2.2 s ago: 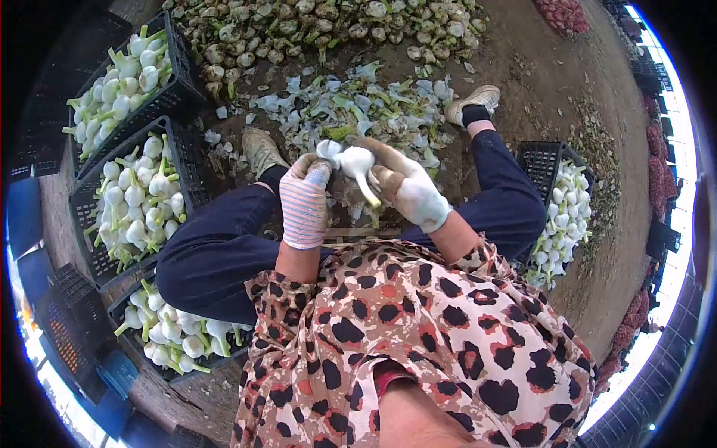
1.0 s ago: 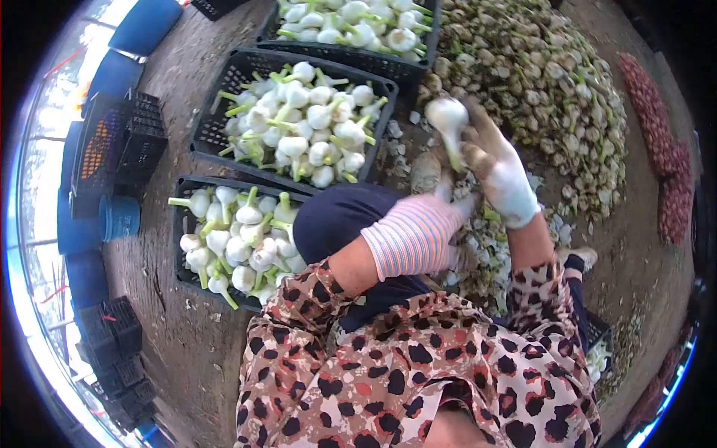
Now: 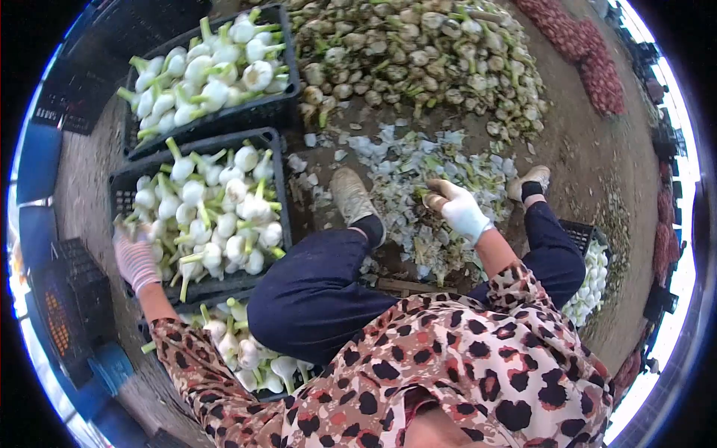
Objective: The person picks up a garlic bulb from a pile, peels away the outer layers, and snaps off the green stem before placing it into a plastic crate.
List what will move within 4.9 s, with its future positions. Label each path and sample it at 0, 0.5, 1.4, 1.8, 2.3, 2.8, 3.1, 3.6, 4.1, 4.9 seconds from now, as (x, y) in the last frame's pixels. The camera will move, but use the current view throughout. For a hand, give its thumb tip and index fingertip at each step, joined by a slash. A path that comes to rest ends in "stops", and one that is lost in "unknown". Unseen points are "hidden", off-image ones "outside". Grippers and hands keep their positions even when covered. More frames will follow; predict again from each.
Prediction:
garlic bulb with green stem: hidden (437, 111) (464, 177) (502, 214) (502, 224) (499, 250) (505, 227) (506, 225) (513, 225) hidden
left hand: (140, 223)/(121, 217) (246, 134)/(241, 153) (481, 197)/(447, 156) (501, 234)/(496, 182) (490, 209)/(483, 203) (543, 275)/(515, 218) (501, 248)/(509, 195) (465, 206)/(464, 203) (388, 177)/(381, 156) (427, 203)/(429, 197)
right hand: (428, 197)/(429, 184) (437, 105)/(434, 111) (490, 172)/(475, 156) (531, 210)/(503, 189) (537, 224)/(529, 204) (504, 189)/(505, 180) (524, 243)/(508, 202) (513, 250)/(498, 199) (538, 224)/(501, 228) (279, 33)/(260, 35)

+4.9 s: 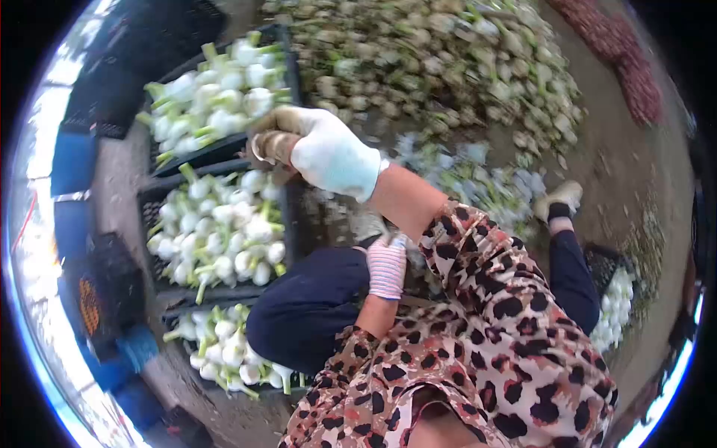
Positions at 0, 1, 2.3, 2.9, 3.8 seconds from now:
garlic bulb with green stem: hidden (445, 194) (498, 296) (497, 289) (495, 272)
left hand: (403, 235)/(406, 229) (446, 234)/(423, 210) (495, 314)/(506, 272) (500, 297)/(491, 266) (490, 288)/(478, 266)
right hand: (263, 147)/(253, 137) (449, 195)/(444, 181) (515, 293)/(504, 274) (516, 294)/(519, 286) (496, 301)/(510, 254)

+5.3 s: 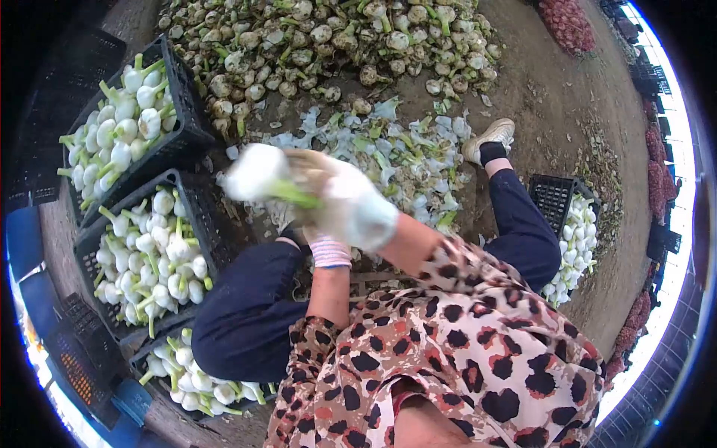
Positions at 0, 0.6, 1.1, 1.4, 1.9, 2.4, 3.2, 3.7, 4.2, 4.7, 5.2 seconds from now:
garlic bulb with green stem: (361, 106) (381, 136) (356, 235) (376, 258) (384, 275) (392, 274) (414, 288) (414, 276) (399, 274) (393, 254) (396, 258)
left hand: (305, 206)/(317, 189) (349, 217)/(348, 212) (370, 251)/(344, 211) (378, 266)/(364, 231) (365, 262)/(388, 251) (415, 297)/(378, 247) (434, 335)/(418, 265) (395, 288)/(391, 264) (364, 263)/(371, 259) (303, 232)/(317, 237) (314, 236)/(312, 224)
right hand: (299, 166)/(284, 146) (374, 147)/(375, 132) (379, 239)/(366, 219) (384, 258)/(373, 233) (402, 264)/(395, 252) (408, 275)/(403, 254) (386, 246)/(386, 224) (422, 287)/(417, 254) (416, 283)/(410, 246) (396, 279)/(396, 228) (416, 288)/(390, 255)

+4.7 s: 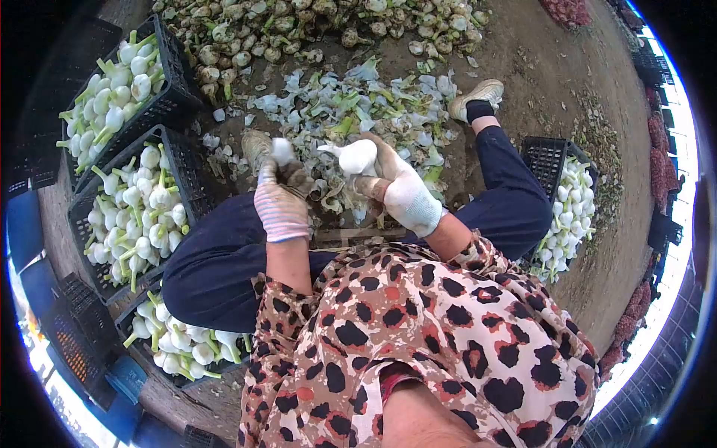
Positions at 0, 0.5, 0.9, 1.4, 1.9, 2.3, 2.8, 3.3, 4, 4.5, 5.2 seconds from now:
garlic bulb with green stem: (357, 158) (360, 160) (353, 154) (275, 92) hidden hidden hidden hidden hidden hidden hidden
garlic bulb with green stem: (350, 38) (350, 38) (350, 38) (350, 38) (352, 45) (315, 94) (328, 141) (339, 168) (352, 180) (368, 176) (373, 157)
left hand: (269, 157)/(284, 161) (278, 157)/(277, 146) (332, 161)/(334, 147) (299, 147)/(310, 146) (329, 160)/(333, 161) (298, 131)/(309, 134) (351, 163)/(307, 120) (361, 185)/(337, 142) (369, 195)/(351, 155) (376, 200)/(357, 155) (322, 174)/(334, 140)
right hand: (363, 184)/(360, 135) (381, 182)/(350, 155) (378, 154)/(364, 154) (303, 94)/(289, 89) (350, 49)/(367, 41) (330, 109)/(319, 84) (341, 135)/(334, 122) (366, 168)/(353, 151) (382, 163)/(367, 151) (412, 156)/(384, 144) (398, 172)/(368, 165)

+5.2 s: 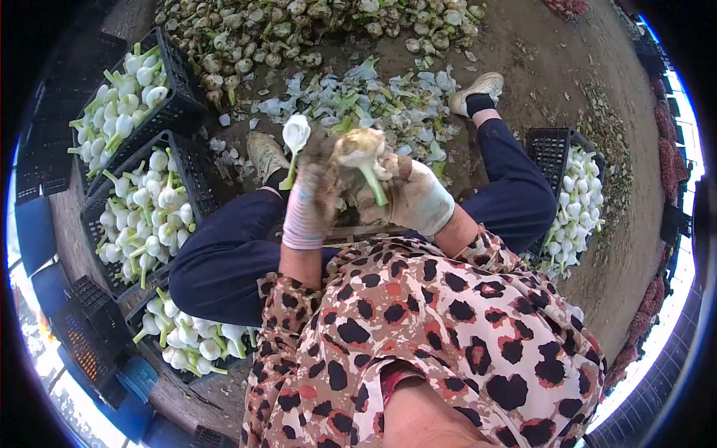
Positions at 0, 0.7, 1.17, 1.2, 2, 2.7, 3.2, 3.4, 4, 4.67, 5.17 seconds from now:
garlic bulb with green stem: (360, 149) (355, 188) (354, 184) (354, 185) (353, 169) (356, 180) (356, 190) (356, 188) (352, 187) (342, 189) (314, 165)
left hand: (311, 167)/(326, 137) (342, 167)/(348, 166) (329, 159)/(350, 170) (333, 160)/(351, 171) (304, 173)/(332, 149) (376, 199)/(345, 146) (374, 211)/(351, 157) (369, 209)/(348, 157) (363, 189)/(343, 149) (318, 169)/(333, 151) (264, 142)/(288, 135)
right hand: (385, 162)/(357, 158) (370, 179)/(377, 173) (358, 202)/(356, 156) (358, 202)/(355, 156) (381, 167)/(367, 148) (373, 185)/(359, 151) (384, 187)/(361, 162) (386, 181)/(367, 165) (372, 150)/(370, 139) (366, 160)/(359, 145) (350, 195)/(344, 169)

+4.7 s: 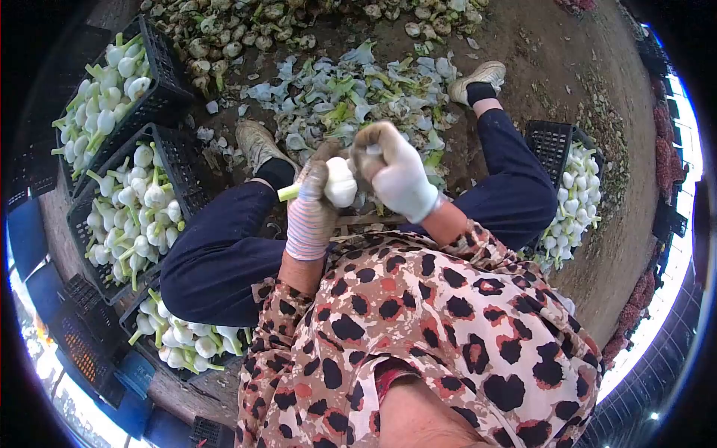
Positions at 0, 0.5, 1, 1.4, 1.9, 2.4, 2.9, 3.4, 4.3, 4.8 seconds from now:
garlic bulb with green stem: (338, 183) (309, 157) (140, 84) stops
garlic bulb with green stem: (306, 41) (306, 41) (306, 41) (320, 43) (304, 128) (397, 201) (403, 230) (406, 238) (417, 223) (399, 230)
left hand: (314, 166)/(330, 144) (254, 135)/(281, 127) (233, 119)/(247, 123) (309, 129)/(313, 128) (329, 141)/(306, 114) (397, 207)/(375, 155) (400, 228)/(394, 180) (416, 247)/(388, 184) (390, 229)/(382, 198) (363, 213)/(369, 207)
right hand: (366, 156)/(358, 139) (348, 191)/(341, 163) (355, 81)/(353, 68) (329, 55)/(329, 45) (361, 128)/(356, 104) (405, 184)/(379, 159) (416, 201)/(403, 181) (430, 184)/(416, 176) (423, 229)/(410, 182) (414, 242)/(400, 193)

